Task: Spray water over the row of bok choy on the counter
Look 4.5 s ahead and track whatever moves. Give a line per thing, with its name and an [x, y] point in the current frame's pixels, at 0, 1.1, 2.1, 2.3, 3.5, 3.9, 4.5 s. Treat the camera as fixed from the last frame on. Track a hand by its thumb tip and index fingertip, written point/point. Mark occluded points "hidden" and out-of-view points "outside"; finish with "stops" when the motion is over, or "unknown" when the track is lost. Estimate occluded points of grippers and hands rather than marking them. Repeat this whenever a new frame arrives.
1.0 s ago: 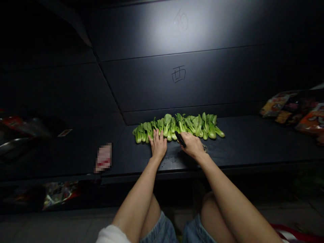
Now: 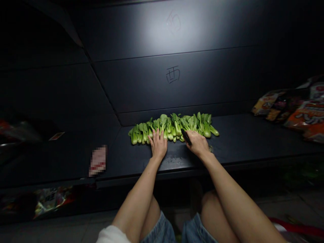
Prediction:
clear spray bottle with black nozzle: [196, 142] [202, 143] [208, 143] [209, 143] [187, 144] [181, 144] [173, 146]
left hand: [165, 139]/[163, 131] [170, 140]/[168, 131] [170, 140]/[169, 131] [170, 140]/[169, 131] [160, 139]/[158, 131] [156, 139]/[154, 132] [149, 141]/[147, 133]
right hand: [187, 139]/[186, 135] [191, 137]/[191, 134] [198, 136]/[198, 133] [200, 136]/[200, 134] [180, 142]/[179, 138] [173, 143]/[172, 139] [166, 147]/[163, 141]

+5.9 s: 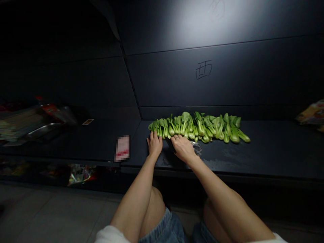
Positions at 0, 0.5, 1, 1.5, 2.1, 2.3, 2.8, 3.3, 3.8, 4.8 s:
clear spray bottle with black nozzle: [184, 146] [181, 146] [181, 147] [190, 146] [196, 147] [197, 146] [207, 147] [212, 147] [217, 147] [230, 148]
left hand: [159, 137]/[157, 131] [159, 138]/[157, 131] [160, 139]/[157, 132] [165, 137]/[162, 130] [173, 137]/[171, 129] [175, 137]/[173, 129] [181, 137]/[180, 129] [184, 138]/[183, 129] [186, 138]/[185, 129] [193, 138]/[192, 130]
right hand: [176, 147]/[173, 142] [173, 147]/[170, 142] [173, 148]/[170, 142] [180, 145]/[178, 140] [188, 145]/[185, 140] [190, 146]/[186, 140] [199, 146]/[196, 140] [203, 146]/[200, 139] [207, 144]/[205, 139] [216, 142]/[216, 138]

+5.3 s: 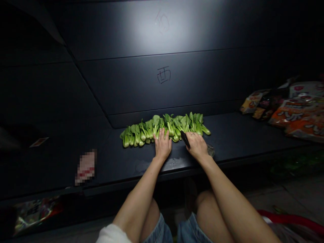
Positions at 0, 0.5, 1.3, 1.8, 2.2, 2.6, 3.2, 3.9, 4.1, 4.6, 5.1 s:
clear spray bottle with black nozzle: [196, 144] [202, 145] [207, 145] [200, 146] [193, 146] [184, 145] [177, 146] [170, 147] [167, 147] [161, 149] [158, 149]
right hand: [188, 142]/[186, 137] [193, 142]/[192, 136] [198, 141]/[197, 136] [191, 142]/[191, 137] [184, 143]/[183, 138] [176, 144]/[174, 138] [168, 145]/[167, 140] [163, 148]/[160, 142] [159, 149]/[156, 143] [153, 151]/[151, 145] [149, 152]/[147, 145]

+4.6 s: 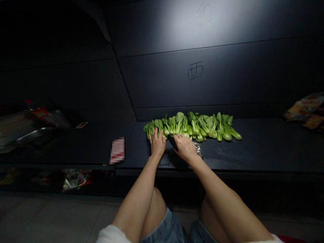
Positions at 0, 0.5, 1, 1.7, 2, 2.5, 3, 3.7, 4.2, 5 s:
clear spray bottle with black nozzle: [185, 146] [181, 145] [177, 146] [174, 147] [177, 146] [187, 146] [195, 145] [204, 145] [213, 145] [227, 146]
left hand: [163, 137]/[162, 130] [158, 138]/[157, 131] [156, 139]/[154, 132] [155, 142]/[155, 133] [159, 141]/[158, 133] [167, 138]/[166, 132] [170, 138]/[169, 130] [182, 139]/[182, 130] [189, 140]/[190, 132] [194, 140]/[194, 132]
right hand: [176, 146]/[174, 141] [172, 146]/[170, 140] [168, 146]/[166, 142] [166, 147]/[163, 143] [169, 146]/[167, 142] [179, 145]/[177, 141] [188, 145]/[184, 140] [196, 145]/[194, 139] [204, 142]/[202, 137] [214, 139]/[215, 137]

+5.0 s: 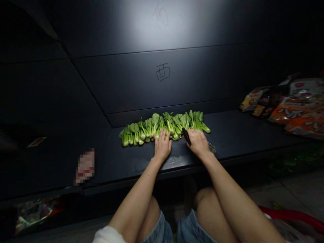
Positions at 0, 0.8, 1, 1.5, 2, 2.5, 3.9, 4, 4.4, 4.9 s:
clear spray bottle with black nozzle: [198, 142] [204, 140] [208, 140] [212, 141] [213, 140] [211, 141] [185, 144] stops
left hand: [170, 140]/[170, 132] [176, 138]/[177, 128] [176, 138]/[178, 130] [176, 138]/[177, 129] [176, 139]/[176, 129] [175, 138]/[174, 128] [158, 141]/[156, 131] stops
right hand: [187, 137]/[188, 134] [193, 133]/[194, 132] [196, 133]/[197, 131] [201, 134]/[202, 131] [203, 136]/[204, 132] [199, 136]/[201, 133] [177, 143]/[174, 137] [176, 143]/[173, 138] [178, 143]/[176, 138] [179, 143]/[177, 139]

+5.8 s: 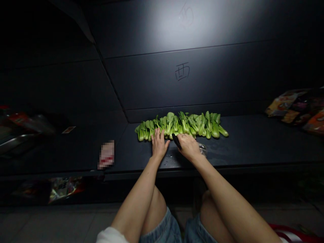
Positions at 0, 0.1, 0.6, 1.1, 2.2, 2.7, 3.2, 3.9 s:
clear spray bottle with black nozzle: [188, 144] [188, 145] [181, 145] [174, 146] [168, 146] stops
left hand: [167, 140]/[164, 130] [167, 140]/[163, 130] [162, 141]/[159, 131] [156, 142]/[153, 131] [147, 140]/[142, 134] [145, 139]/[141, 134] [141, 138]/[140, 134] [141, 139]/[141, 134]
right hand: [180, 145]/[178, 140] [179, 146]/[177, 140] [172, 146]/[170, 141] [163, 146]/[163, 142] [159, 147]/[157, 141] [158, 146]/[156, 141] [157, 145]/[154, 140] [159, 144]/[157, 139]

